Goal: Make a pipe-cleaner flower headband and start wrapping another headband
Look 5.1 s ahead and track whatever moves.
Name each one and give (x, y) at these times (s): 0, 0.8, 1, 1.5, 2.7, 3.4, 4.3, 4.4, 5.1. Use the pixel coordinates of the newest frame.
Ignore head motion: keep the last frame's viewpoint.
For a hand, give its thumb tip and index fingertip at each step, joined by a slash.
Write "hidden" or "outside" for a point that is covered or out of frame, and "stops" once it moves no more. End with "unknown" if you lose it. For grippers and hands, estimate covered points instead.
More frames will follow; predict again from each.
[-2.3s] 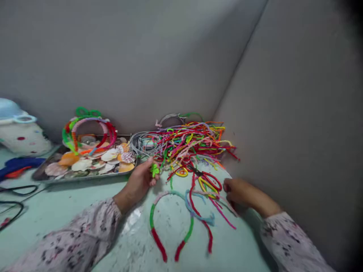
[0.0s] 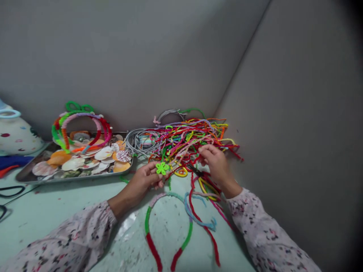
short red pipe cleaner: (177, 171) (176, 170) (175, 171) (174, 172) (174, 170) (177, 183) (178, 185) (177, 186) (179, 160)
left hand: (165, 177)/(166, 169) (165, 176)/(165, 171) (165, 176)/(165, 170) (163, 176)/(164, 171) (163, 176)/(164, 172) (163, 174)/(163, 165) (163, 170)/(163, 169) (163, 171)/(164, 170) (165, 175)/(165, 172)
right hand: (199, 150)/(199, 155) (194, 175)/(192, 178) (185, 171)/(183, 173) (185, 170)/(185, 173) (184, 168)/(179, 167) (178, 177)/(169, 173) (179, 177)/(170, 175) (179, 177)/(170, 175) (180, 169)/(177, 168)

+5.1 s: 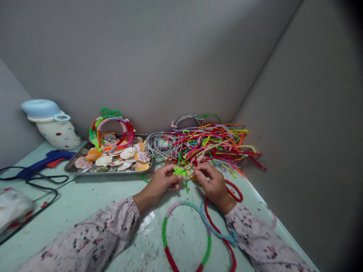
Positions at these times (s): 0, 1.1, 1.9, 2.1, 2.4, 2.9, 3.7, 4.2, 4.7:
lime green pipe-cleaner flower: (180, 172) (184, 176) (185, 177) (186, 177) (185, 178) (185, 175) (186, 178) stops
short red pipe cleaner: (196, 164) hidden hidden hidden hidden hidden (193, 199) (194, 199) (195, 202)
right hand: (197, 172)/(195, 172) (189, 177)/(190, 178) (187, 179)/(185, 178) (187, 179)/(187, 182) (187, 178)/(188, 185) (188, 178)/(189, 184) (190, 181)/(185, 183) (190, 180)/(187, 184) (189, 183)/(191, 189)

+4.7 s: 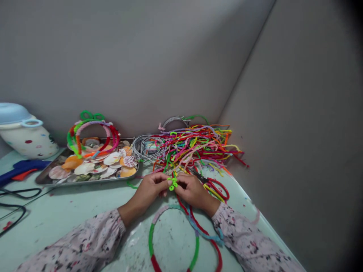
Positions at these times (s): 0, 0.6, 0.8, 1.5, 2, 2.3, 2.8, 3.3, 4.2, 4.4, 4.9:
lime green pipe-cleaner flower: (173, 183) (172, 181) (169, 178) (167, 179) (165, 177) (166, 178) (171, 185) (167, 191) (165, 186) (165, 190) hidden
short red pipe cleaner: (182, 205) (180, 202) (183, 200) (184, 197) (181, 193) (181, 197) (184, 197) (175, 199) (174, 208) (173, 206) (170, 201)
left hand: (173, 181)/(172, 184) (174, 181)/(172, 181) (170, 179)/(170, 180) (169, 178)/(170, 176) (169, 177)/(169, 172) (168, 177)/(167, 169) (175, 188)/(178, 183) (174, 180)/(175, 185) (176, 183)/(175, 186) (174, 182)/(173, 184) (172, 178)/(169, 181)
right hand: (176, 186)/(178, 192) (175, 183)/(172, 187) (177, 182)/(171, 177) (177, 182)/(178, 180) (178, 180)/(179, 179) (177, 180)/(175, 179) (180, 178)/(180, 176) (176, 185)/(178, 184) (172, 191)/(175, 187) (175, 187)/(176, 187) (213, 187)/(211, 184)

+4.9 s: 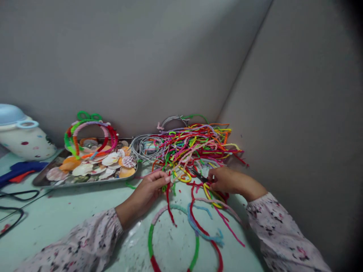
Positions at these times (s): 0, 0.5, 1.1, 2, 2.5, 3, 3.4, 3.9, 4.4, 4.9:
lime green pipe-cleaner flower: hidden hidden hidden (166, 182) (166, 178) (163, 173) (158, 176) (163, 183) (159, 185) (159, 185)
red and yellow handled scissors: (208, 186) (207, 185) (213, 183) (214, 181) (217, 178) (219, 172) (220, 167) (202, 155) (209, 189) (219, 169)
short red pipe cleaner: (168, 202) (164, 202) (160, 198) (167, 195) (174, 198) stops
curled hot pink pipe cleaner: hidden hidden hidden hidden (235, 194) (235, 194) (235, 194) (224, 206) (228, 208) (219, 198)
left hand: (171, 178)/(168, 182) (171, 179)/(172, 175) (172, 180)/(172, 177) (166, 172)/(172, 172) (172, 182)/(171, 169) (169, 175)/(166, 163) (168, 175)/(165, 176) (175, 184)/(175, 179) (166, 175)/(167, 174) (166, 173)/(168, 175)
right hand: (213, 187)/(211, 183) (211, 190)/(208, 181) (216, 187)/(207, 179) (217, 184)/(210, 178) (218, 179)/(211, 174) (220, 175)/(214, 168) (219, 170)/(212, 163) (203, 154)/(200, 152) (213, 194)/(199, 191) (210, 176)/(201, 161)

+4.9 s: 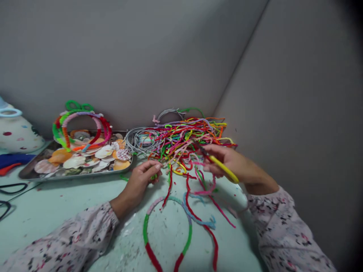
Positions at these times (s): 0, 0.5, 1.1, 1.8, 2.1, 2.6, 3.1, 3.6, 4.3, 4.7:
red and yellow handled scissors: (213, 160) (179, 170) (185, 164) (182, 174) (182, 174) stops
curled hot pink pipe cleaner: (212, 187) (151, 193) (144, 200) (143, 193) (151, 185) (156, 184) (159, 195) (160, 198) stops
left hand: (161, 165)/(163, 167) (164, 169)/(167, 167) (165, 172)/(164, 175) (166, 175)/(163, 174) (166, 172)/(165, 171) (166, 173)/(165, 171) (165, 175)/(167, 173) (166, 175)/(167, 174) (164, 175)/(165, 175) (162, 175)/(165, 175)
right hand: (204, 168)/(196, 153) (167, 172)/(169, 162) (173, 166)/(175, 154) (173, 181)/(173, 166) (173, 183)/(173, 168) (173, 186)/(174, 172) (175, 186)/(173, 174) (173, 185)/(174, 174) (173, 184)/(174, 173) (173, 182)/(175, 177)

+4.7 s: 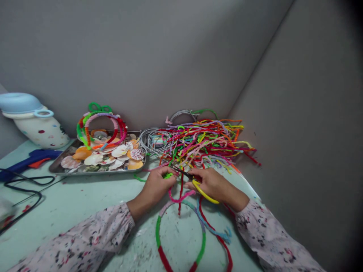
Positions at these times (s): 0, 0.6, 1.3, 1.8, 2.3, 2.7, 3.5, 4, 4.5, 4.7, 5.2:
red and yellow handled scissors: (195, 181) (196, 181) (194, 181) (195, 181) (195, 181) (194, 182) (194, 182) (195, 183) (195, 183) (198, 183) (211, 185)
curled hot pink pipe cleaner: (175, 201) (176, 201) (176, 203) (175, 202) (175, 201) (177, 202) (177, 203) (179, 207) (179, 207) (179, 205) (180, 215)
right hand: (186, 185)/(188, 180) (187, 186)/(188, 179) (186, 189)/(184, 176) (186, 187)/(187, 179) (187, 187)/(186, 179) (186, 190)/(185, 178) (185, 190)/(184, 178) (186, 189)/(186, 181) (187, 188)/(186, 181) (192, 190)/(189, 178) (210, 192)/(201, 185)

